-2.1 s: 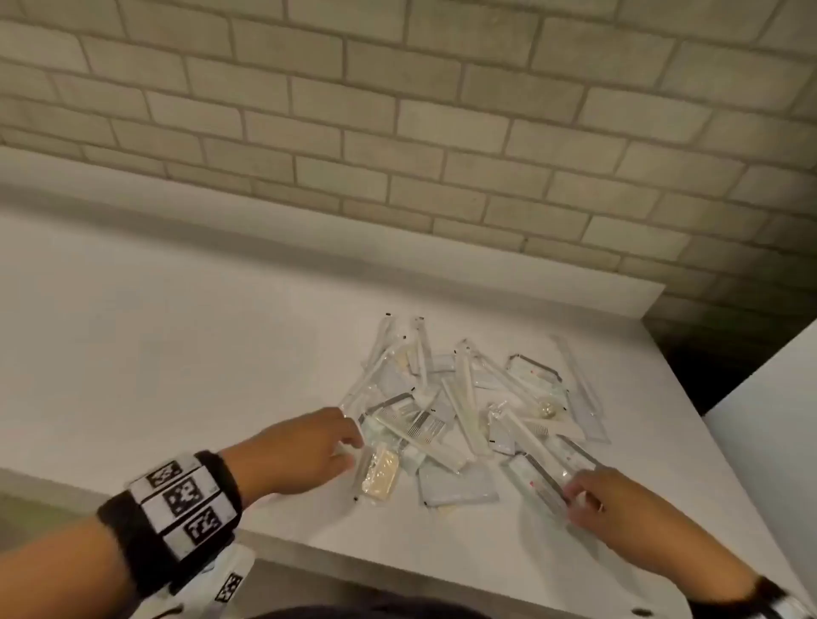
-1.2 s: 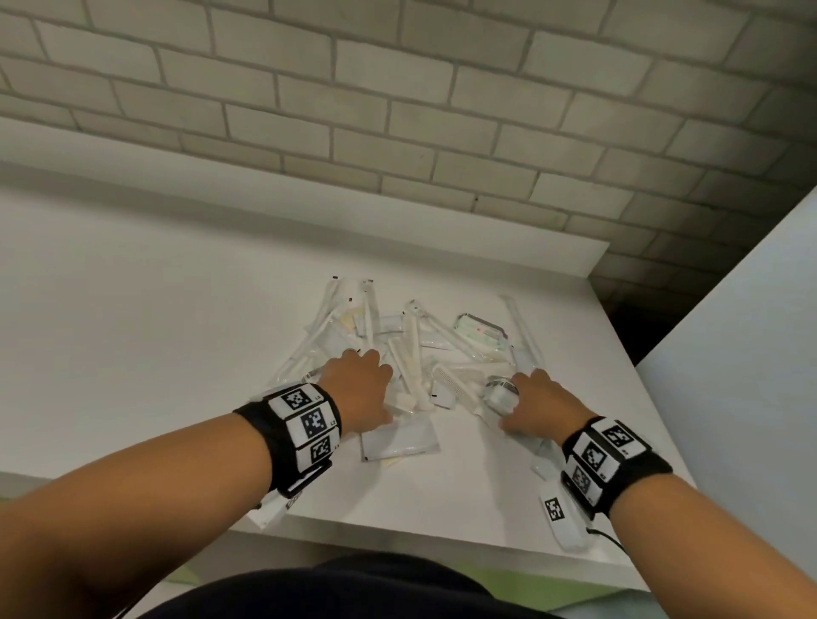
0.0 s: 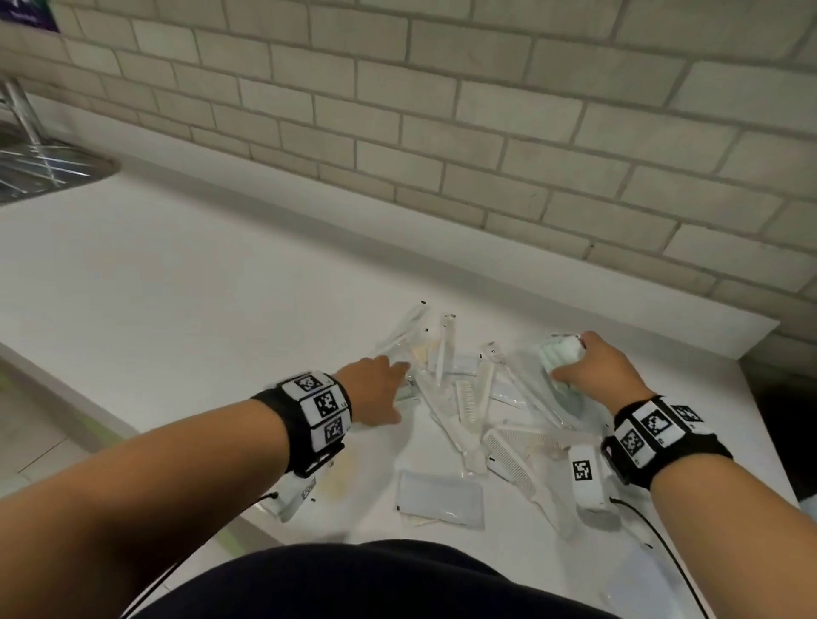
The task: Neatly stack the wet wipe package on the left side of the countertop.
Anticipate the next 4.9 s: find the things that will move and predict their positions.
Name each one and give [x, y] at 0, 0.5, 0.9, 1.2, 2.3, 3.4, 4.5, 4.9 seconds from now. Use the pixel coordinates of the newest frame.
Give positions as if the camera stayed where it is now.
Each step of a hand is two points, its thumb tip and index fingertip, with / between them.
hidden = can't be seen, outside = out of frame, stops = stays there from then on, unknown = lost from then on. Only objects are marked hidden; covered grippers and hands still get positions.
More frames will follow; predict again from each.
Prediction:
teal wet wipe pack: hidden [331, 349] [280, 334] [287, 363] [283, 333] [293, 352] stops
teal wet wipe pack: hidden hidden hidden hidden [327, 322] [349, 320] [324, 315] [319, 315]
teal wet wipe pack: [314, 275] [314, 275] [314, 275] [314, 275] [314, 275] [314, 275] [340, 295] [327, 293]
teal wet wipe pack: [562, 354] [397, 319] [375, 334] [365, 323] [400, 288] [400, 288] [400, 288] [392, 282]
left hand: [401, 410]/[407, 362] [318, 362]/[334, 314] [267, 352]/[293, 320] [289, 354]/[317, 328] [273, 322]/[295, 310] [288, 333]/[293, 321] [290, 334]/[324, 311] [302, 324]/[330, 302]
right hand: [556, 375]/[569, 353] [388, 345]/[400, 319] [375, 344]/[377, 326] [348, 335]/[366, 311] [330, 343]/[337, 326] [353, 320]/[362, 316] [367, 313]/[373, 306] [385, 289]/[393, 283]

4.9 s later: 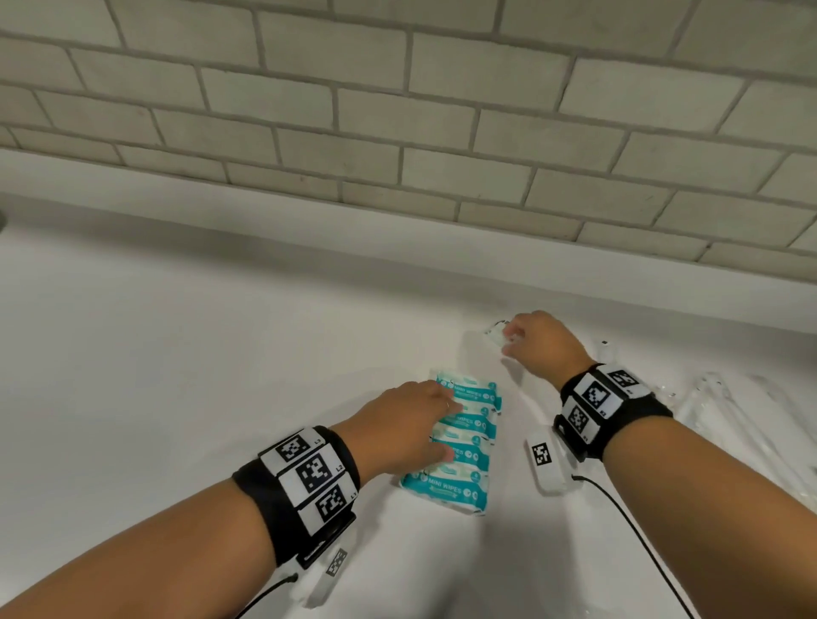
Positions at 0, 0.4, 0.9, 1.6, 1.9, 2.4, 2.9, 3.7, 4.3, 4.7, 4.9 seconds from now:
teal wet wipe pack: [447, 489] [445, 488] [462, 494] [479, 406] [482, 342] [467, 353] [467, 353] [465, 348] [465, 346] [472, 346] [475, 345]
teal wet wipe pack: [460, 456] [460, 455] [470, 459] [482, 382] [486, 323] [467, 332] [467, 327] [468, 323] [468, 327] [477, 325] [478, 324]
teal wet wipe pack: [468, 424] [469, 422] [477, 423] [484, 354] [484, 299] [470, 307] [467, 302] [469, 301] [469, 304] [477, 309] [478, 307]
teal wet wipe pack: [467, 392] [467, 392] [467, 392] [470, 327] [469, 278] [473, 287] stops
teal wet wipe pack: [499, 334] [499, 360] [482, 359] [466, 315] [468, 267] [474, 271] [470, 265] [470, 265] [471, 270] stops
left hand: [457, 449]/[465, 396] [462, 435]/[465, 385] [446, 503]/[479, 409] [465, 409]/[485, 346] [467, 344]/[485, 302] [452, 248]/[437, 261] [428, 261]/[436, 281] [440, 283]/[473, 300] [447, 253]/[475, 280] [462, 365]/[469, 300] [467, 356]/[466, 295]
right hand: [505, 350]/[506, 337] [501, 355]/[504, 357] [489, 358]/[484, 343] [487, 313]/[480, 315] [491, 288]/[482, 280] [499, 265]/[496, 277] [515, 276]/[509, 295] [504, 296]/[474, 304] [502, 261]/[480, 276] [470, 297]/[470, 283] [475, 301]/[471, 281]

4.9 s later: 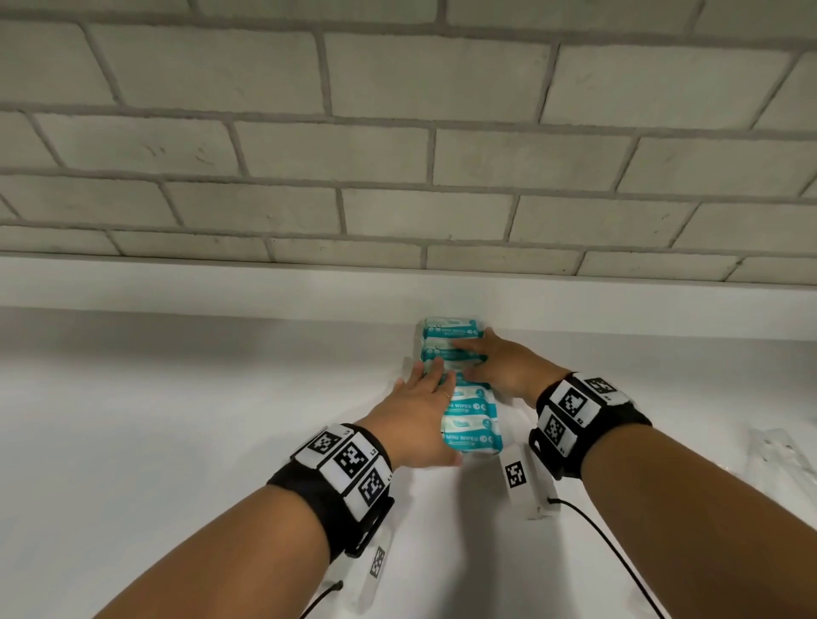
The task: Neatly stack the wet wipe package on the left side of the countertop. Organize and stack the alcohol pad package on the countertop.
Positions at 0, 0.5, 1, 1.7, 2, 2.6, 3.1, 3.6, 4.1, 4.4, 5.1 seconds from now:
white alcohol pad packets: hidden hidden hidden hidden hidden hidden hidden [816, 556] [697, 520] [760, 503] [703, 491]
wrapped white comb: hidden hidden outside outside outside outside [682, 567] [622, 566] stops
left hand: [463, 458]/[450, 366] [554, 562]/[534, 453] outside outside/[708, 565] outside/[702, 556] outside/[707, 552] [719, 604]/[682, 573] [812, 564]/[792, 562] [712, 543]/[658, 486] [780, 526]/[728, 498] [703, 498]/[685, 495]
right hand: [463, 373]/[453, 341] [676, 535]/[643, 499] outside outside outside outside outside outside outside outside outside

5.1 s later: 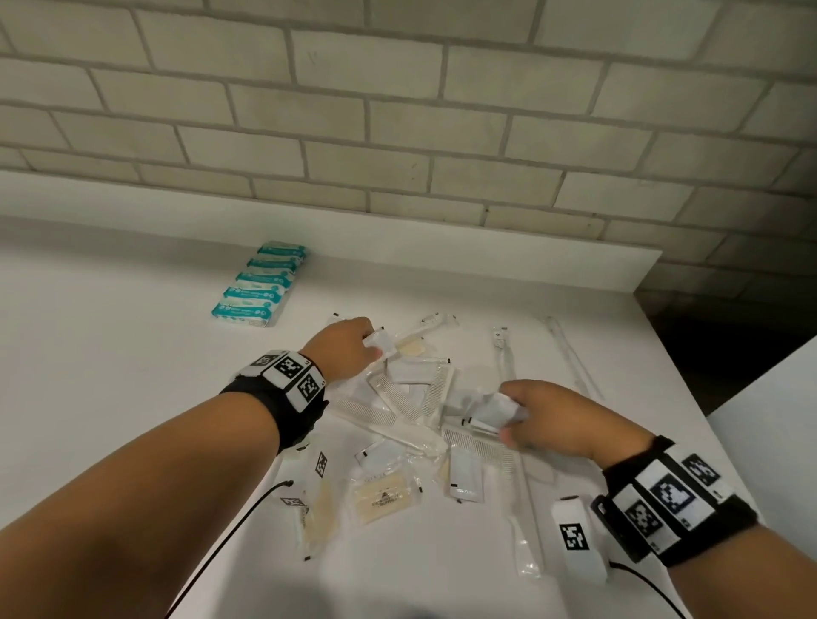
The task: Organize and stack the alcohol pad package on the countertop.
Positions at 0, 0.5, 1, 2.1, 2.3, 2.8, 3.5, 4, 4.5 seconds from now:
bunch of white alcohol pad packets: [493, 411] [436, 379] [430, 365] [409, 363] [379, 363] [287, 347] [277, 324] [301, 315] [354, 351]
white alcohol pad packets: [380, 343] [368, 371] [399, 374] hidden hidden hidden hidden hidden [246, 283]
long clear-wrapped toothbrush: [503, 357] [484, 364] stops
left hand: [377, 347]/[369, 346] [367, 376]/[360, 357] [402, 379]/[390, 367] [411, 379]/[422, 351] [369, 358]/[382, 348] [284, 329]/[317, 331] [276, 327]/[284, 304] [288, 313]/[306, 313] [280, 304]/[275, 294]
right hand: [504, 436]/[500, 426] [451, 392]/[442, 379] [443, 384]/[440, 366] [418, 352]/[430, 347] [410, 345]/[429, 347] [347, 330]/[330, 322] [309, 345]/[341, 343] [303, 326]/[314, 300] [334, 344]/[337, 343]

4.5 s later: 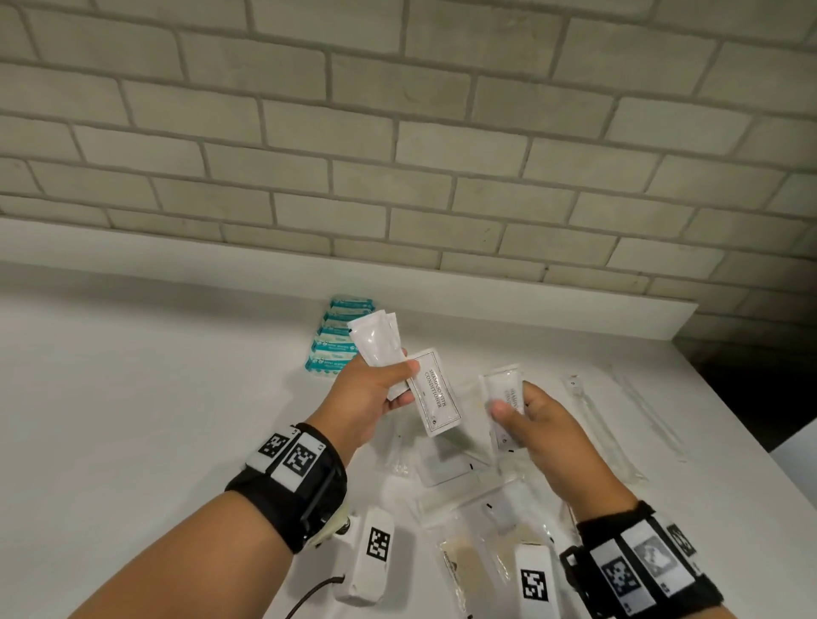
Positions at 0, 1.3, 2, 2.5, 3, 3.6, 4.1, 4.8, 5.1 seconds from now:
bunch of white alcohol pad packets: [504, 406] [499, 406] [503, 361] [473, 374] [495, 390] [505, 385] [506, 381] [447, 384] [453, 400]
white alcohol pad packets: [380, 342] [375, 325] [429, 366] [409, 355] [393, 327] [407, 345] [419, 374] hidden hidden
left hand: [415, 362]/[406, 351] [406, 349]/[409, 331] [432, 365]/[451, 358] [426, 348]/[435, 353] [421, 354]/[412, 333] [404, 343]/[416, 359] [425, 381]/[417, 362] [461, 395]/[475, 372] [472, 387]/[482, 382]
right hand: [488, 400]/[481, 398] [475, 404]/[472, 397] [489, 354]/[512, 332] [463, 386]/[456, 362] [473, 386]/[465, 370] [477, 394]/[482, 360] [485, 378]/[478, 359] [444, 374]/[432, 352] [449, 404]/[442, 370]

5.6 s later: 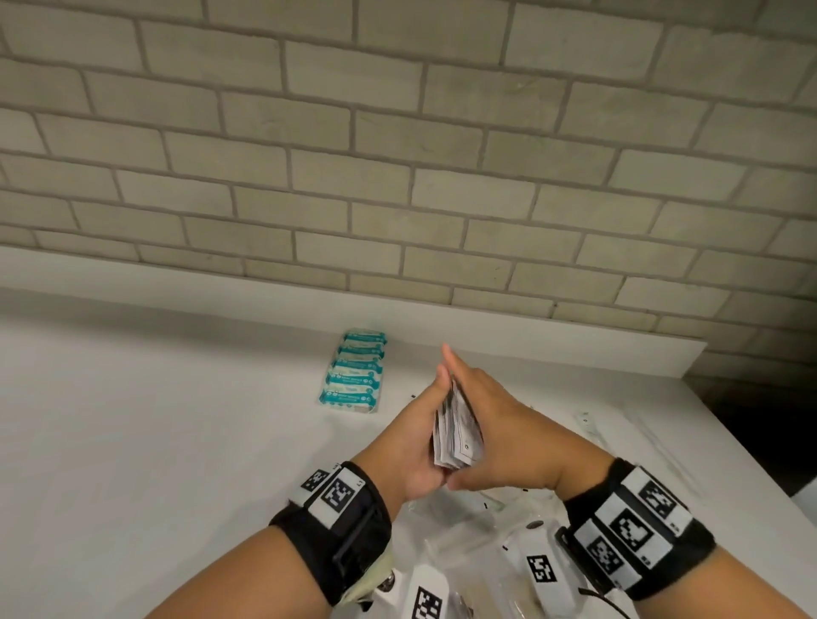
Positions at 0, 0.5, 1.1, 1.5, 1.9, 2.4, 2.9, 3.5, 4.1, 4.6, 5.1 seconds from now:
bunch of white alcohol pad packets: [456, 431] [455, 434] [448, 380] [438, 369] [437, 366] [435, 348] stops
left hand: [447, 362]/[492, 386] [477, 364]/[501, 389] [440, 350]/[440, 353] [423, 351]/[419, 342] [416, 370]/[419, 348] [418, 354]/[413, 339] [417, 315]/[420, 328] [431, 430]/[412, 415] [468, 508]/[459, 483] [449, 518]/[445, 492] [442, 478]/[431, 459]
right hand: [447, 492]/[446, 342] [446, 481]/[431, 346] [451, 382]/[450, 383] [443, 365]/[456, 356] [449, 383]/[448, 349] [446, 357]/[442, 345] [458, 350]/[445, 343] [490, 425]/[478, 414] [540, 487]/[517, 489] [563, 487]/[534, 473] [525, 481]/[535, 474]

